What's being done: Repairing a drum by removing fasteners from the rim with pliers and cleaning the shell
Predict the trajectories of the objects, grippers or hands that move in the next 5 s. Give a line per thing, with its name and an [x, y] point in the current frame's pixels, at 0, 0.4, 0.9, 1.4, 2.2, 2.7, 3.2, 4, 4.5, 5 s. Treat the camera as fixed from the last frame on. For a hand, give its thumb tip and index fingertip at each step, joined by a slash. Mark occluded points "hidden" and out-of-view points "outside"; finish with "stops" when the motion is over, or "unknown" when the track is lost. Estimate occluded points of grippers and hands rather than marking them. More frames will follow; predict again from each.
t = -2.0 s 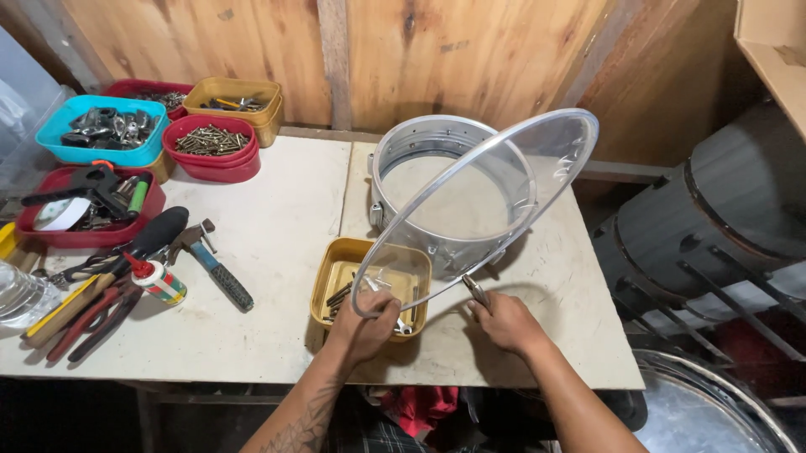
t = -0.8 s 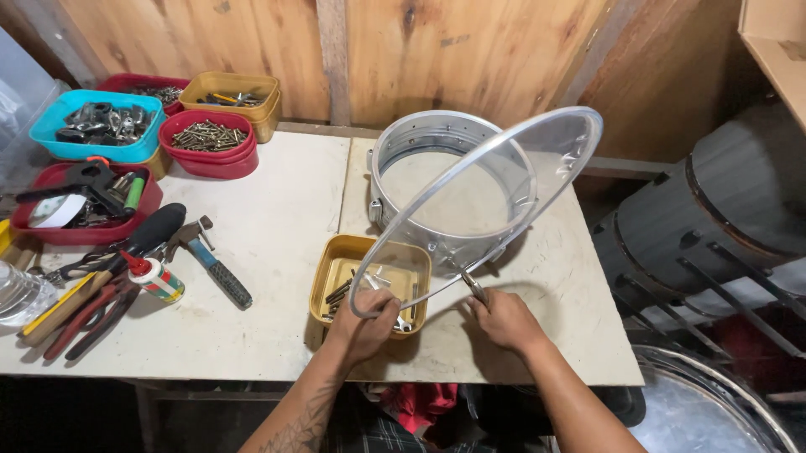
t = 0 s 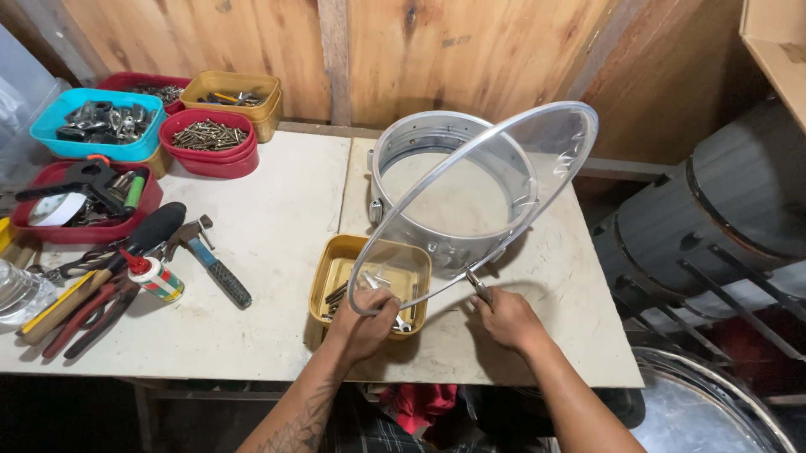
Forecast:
clear drumhead with metal rim: [474, 208] [478, 210] [478, 198] [453, 202] [501, 244] [466, 202] [462, 200] [474, 207] [490, 212] [479, 211]
silver locking pliers: [485, 296] [484, 296] [463, 296] [458, 298] [467, 299] stops
left hand: [396, 305]/[393, 315] [402, 306]/[394, 314] [416, 311]/[401, 321] [406, 299]/[402, 310] [405, 298]/[399, 313] [407, 297]/[405, 306] [380, 244]/[331, 187] [371, 231]/[384, 198] [383, 235]/[405, 203] [362, 243]/[386, 211]
right hand: [475, 298]/[482, 306] [474, 299]/[479, 305] [448, 297]/[458, 310] [441, 300]/[454, 312] [458, 305]/[463, 315] [457, 298]/[465, 305] [455, 300]/[462, 303] [459, 304]/[464, 305] stops

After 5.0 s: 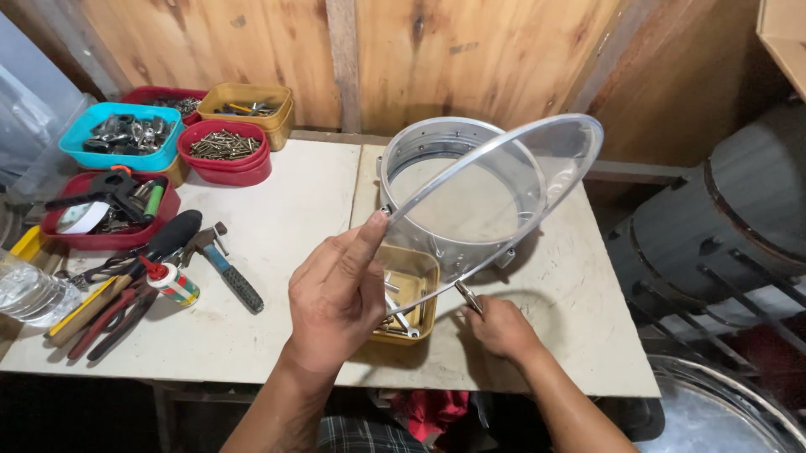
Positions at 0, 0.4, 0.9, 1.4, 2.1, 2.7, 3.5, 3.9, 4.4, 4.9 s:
clear drumhead with metal rim: [485, 216] [477, 219] [484, 218] [491, 218] [481, 219] [484, 221] [486, 225] [484, 229] [476, 231] [488, 234]
left hand: [365, 249]/[387, 218] [356, 253]/[377, 219] [364, 250]/[390, 215] [374, 251]/[403, 216] [370, 251]/[399, 211] [370, 253]/[402, 216] [359, 262]/[394, 225] [356, 263]/[391, 233] [350, 267]/[378, 235] [356, 269]/[390, 237]

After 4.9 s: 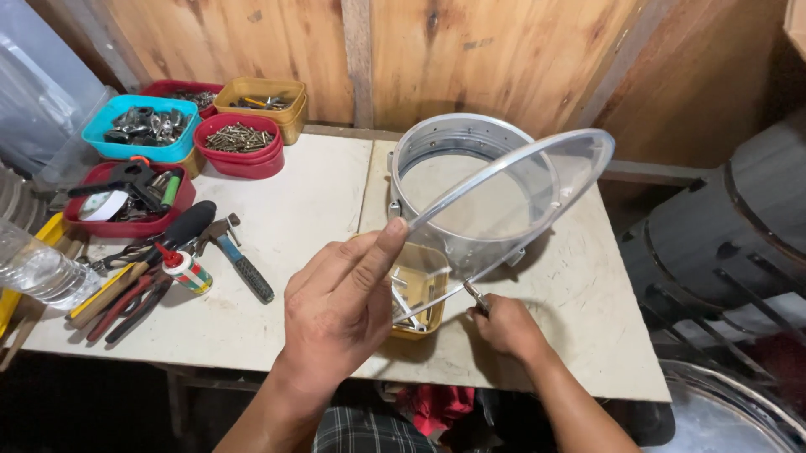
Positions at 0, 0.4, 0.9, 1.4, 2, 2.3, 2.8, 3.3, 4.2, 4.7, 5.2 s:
clear drumhead with metal rim: [496, 228] [502, 228] [479, 212] [489, 216] [486, 215] [486, 213] [484, 216] [477, 218] [484, 217] [483, 216] [476, 217]
silver locking pliers: [484, 305] [478, 306] [463, 310] [471, 308] [474, 306] [475, 304] [475, 308] [482, 303] stops
left hand: [364, 256]/[398, 225] [382, 261]/[411, 221] [381, 272]/[377, 227] [366, 280]/[385, 238] [363, 276]/[385, 235] [370, 275]/[383, 238] [363, 277]/[379, 236] [354, 275]/[369, 239] [359, 274]/[373, 238] [362, 270]/[378, 234] [353, 274]/[372, 237]
right hand: [471, 314]/[482, 317] [463, 320]/[477, 318] [454, 327]/[456, 321] [466, 320]/[477, 328] [471, 314]/[472, 320] [469, 314]/[471, 316] [469, 315]/[471, 322] [471, 308]/[487, 316] [465, 315]/[480, 323] [469, 312]/[475, 321] [472, 310]/[489, 319]

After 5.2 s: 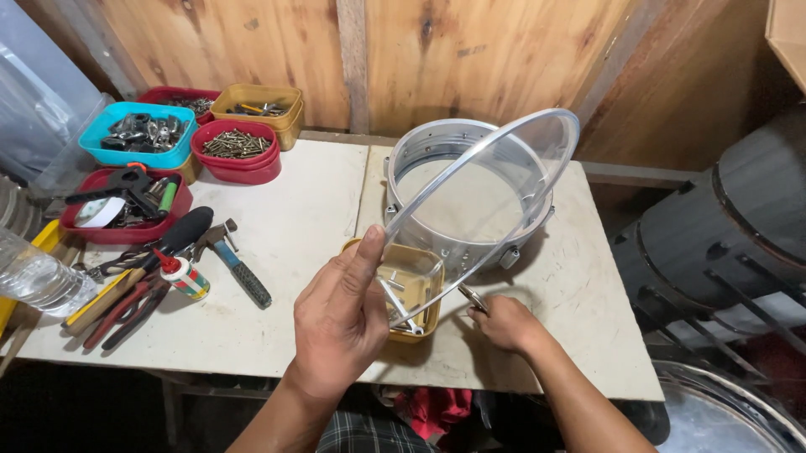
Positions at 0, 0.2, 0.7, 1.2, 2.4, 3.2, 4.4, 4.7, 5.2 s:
right hand: [470, 311]/[487, 321] [469, 309]/[485, 320] [462, 309]/[475, 322] [461, 306]/[469, 320] [476, 305]/[490, 318] [468, 304]/[478, 311] [476, 297]/[497, 311] [474, 295]/[492, 309] [474, 296]/[490, 307]

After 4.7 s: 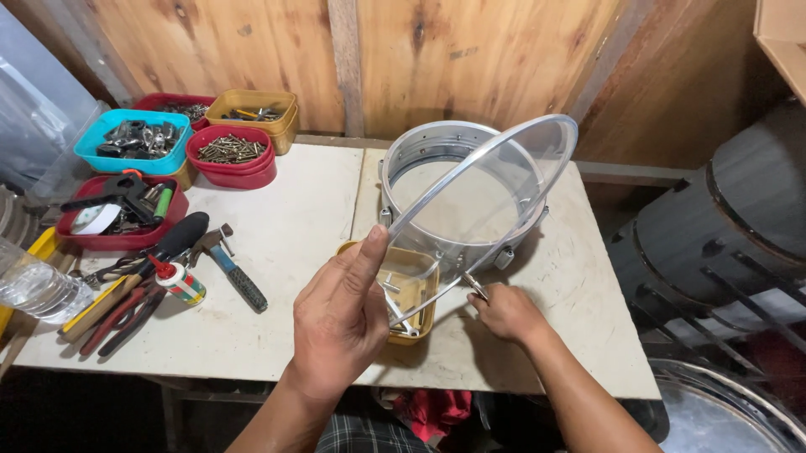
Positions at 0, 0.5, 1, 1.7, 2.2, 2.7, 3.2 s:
clear drumhead with metal rim: [475, 221] [472, 221] [475, 221] [484, 225] [481, 230] [436, 220] [350, 209]
silver locking pliers: [485, 294] [483, 295] [481, 297] [478, 302] [480, 299] [486, 315] [531, 351]
left hand: [354, 279]/[377, 235] [347, 276]/[369, 233] [354, 270]/[376, 228] [363, 277]/[390, 234] [369, 284]/[375, 238] [335, 284]/[338, 254] [266, 263]/[258, 244]
right hand: [470, 295]/[487, 309] [469, 297]/[485, 307] [470, 298]/[481, 310] [465, 310]/[479, 309] [468, 310]/[483, 308] [477, 323]/[477, 321] [520, 328]/[506, 331]

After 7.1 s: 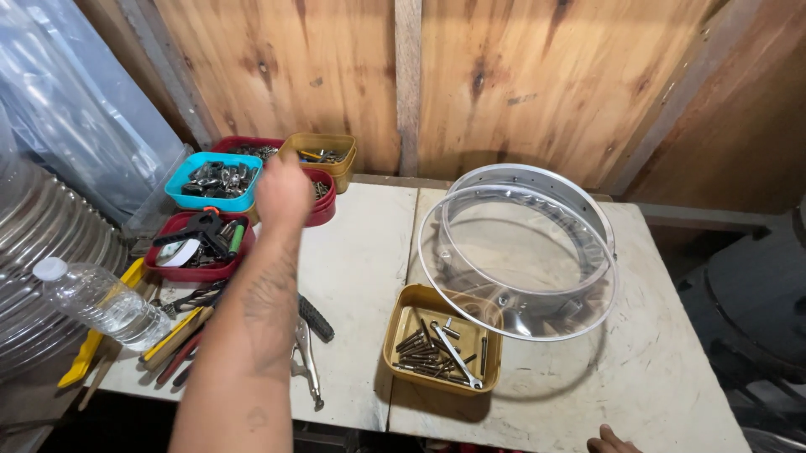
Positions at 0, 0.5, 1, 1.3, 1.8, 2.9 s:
silver locking pliers: [305, 359] [305, 359] [305, 359] [305, 359] [305, 359] [287, 345]
blue-handled claw hammer: [302, 306] [302, 306] [302, 306] [292, 312] [308, 275] [307, 275]
left hand: [292, 173]/[290, 163] [307, 284]/[299, 285] [326, 382]/[287, 362] [342, 330]/[307, 313] [325, 307]/[315, 286] [308, 333]/[284, 322]

